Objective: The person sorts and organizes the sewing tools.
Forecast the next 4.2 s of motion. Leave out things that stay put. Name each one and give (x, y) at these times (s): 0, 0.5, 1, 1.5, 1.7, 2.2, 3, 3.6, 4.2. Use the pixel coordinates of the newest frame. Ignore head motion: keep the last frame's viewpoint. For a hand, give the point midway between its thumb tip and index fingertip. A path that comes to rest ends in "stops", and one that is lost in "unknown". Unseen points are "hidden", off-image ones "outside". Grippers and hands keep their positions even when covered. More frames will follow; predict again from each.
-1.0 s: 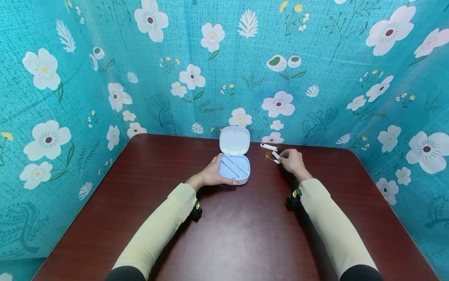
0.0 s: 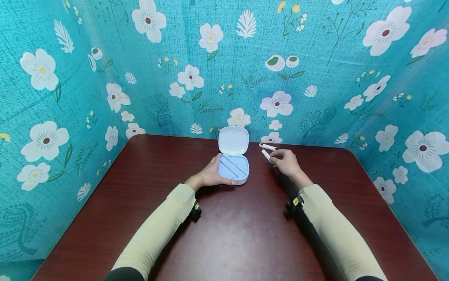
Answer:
small pinkish-white needle tube: (267, 155) (257, 157) (249, 158) (241, 157) stops
right hand: (274, 157) (265, 159) (257, 160) (249, 159) (248, 158) (245, 159) (247, 159) (257, 162) (265, 163)

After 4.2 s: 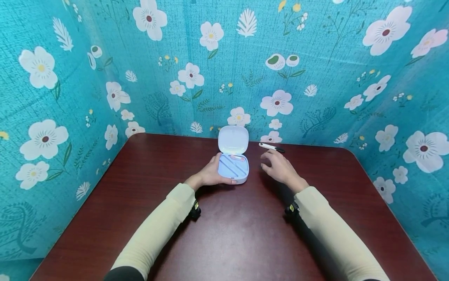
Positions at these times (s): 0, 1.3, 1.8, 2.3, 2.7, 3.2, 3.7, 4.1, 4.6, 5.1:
small white needle threader: (276, 161) (276, 161) (275, 160) (274, 160) (274, 161) (273, 163) (271, 166) (267, 167) (257, 166) (241, 168)
right hand: (265, 162) (280, 158) (280, 158) (279, 159) (278, 161) (277, 164) (276, 167) (271, 168) (260, 165) (243, 167)

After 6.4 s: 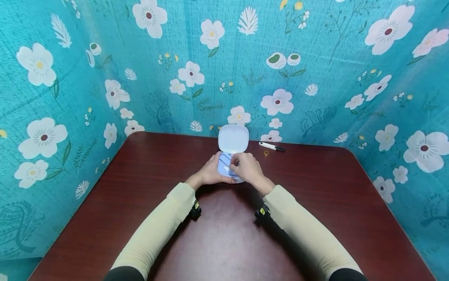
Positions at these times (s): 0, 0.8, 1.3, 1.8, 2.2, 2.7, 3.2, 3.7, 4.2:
gold thimble ring: (266, 153) (266, 153) (266, 153) (266, 153) (266, 153) (266, 153) (264, 155) (258, 159) (254, 161)
right hand: (234, 165) (248, 164) (257, 164) (268, 158) (271, 155) (268, 152) (267, 155) (261, 157) (257, 159)

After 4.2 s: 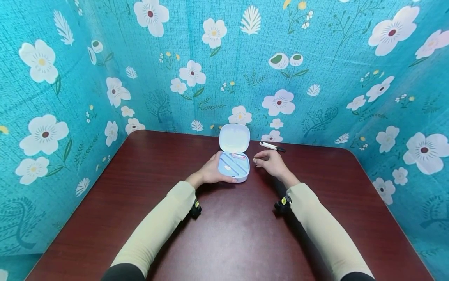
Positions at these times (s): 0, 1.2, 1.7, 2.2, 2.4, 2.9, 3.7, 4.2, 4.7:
gold thimble ring: (255, 161) (242, 166) (231, 168) (225, 170) stops
right hand: (258, 159) (244, 165) (234, 170) (226, 171) (226, 171) (233, 167) (246, 166) (255, 164) (264, 156)

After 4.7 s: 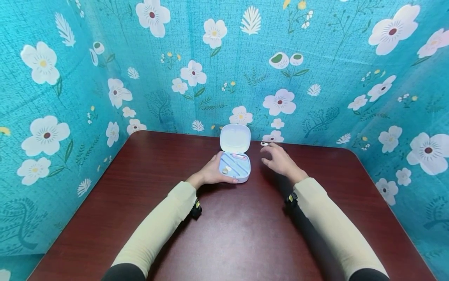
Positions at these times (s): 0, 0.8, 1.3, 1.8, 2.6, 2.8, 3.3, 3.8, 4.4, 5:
white thread snips with black cap: (267, 144) (267, 144) (271, 147) (269, 147) (263, 150) (261, 150) (261, 152) (259, 155) (253, 157) (244, 163)
right hand: (265, 156) (279, 146) (277, 147) (274, 151) unknown

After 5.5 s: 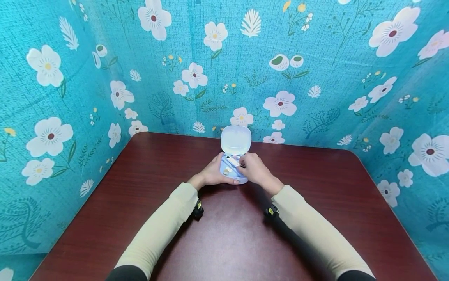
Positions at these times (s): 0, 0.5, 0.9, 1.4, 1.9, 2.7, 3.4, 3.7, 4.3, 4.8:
pale blue sewing box's hinged lid: (236, 140) (236, 140) (236, 140) (236, 140) (236, 139) (237, 142) (237, 145) (237, 147) (236, 149) (235, 151)
left hand: (236, 168) (236, 169) (236, 168) (232, 158) (228, 142) (228, 141) (227, 143) (228, 144) (231, 147) (231, 151)
right hand: (243, 168) (241, 167) (240, 165) (255, 152) (256, 138) (255, 142) (253, 144) (252, 148) (251, 151) (249, 154)

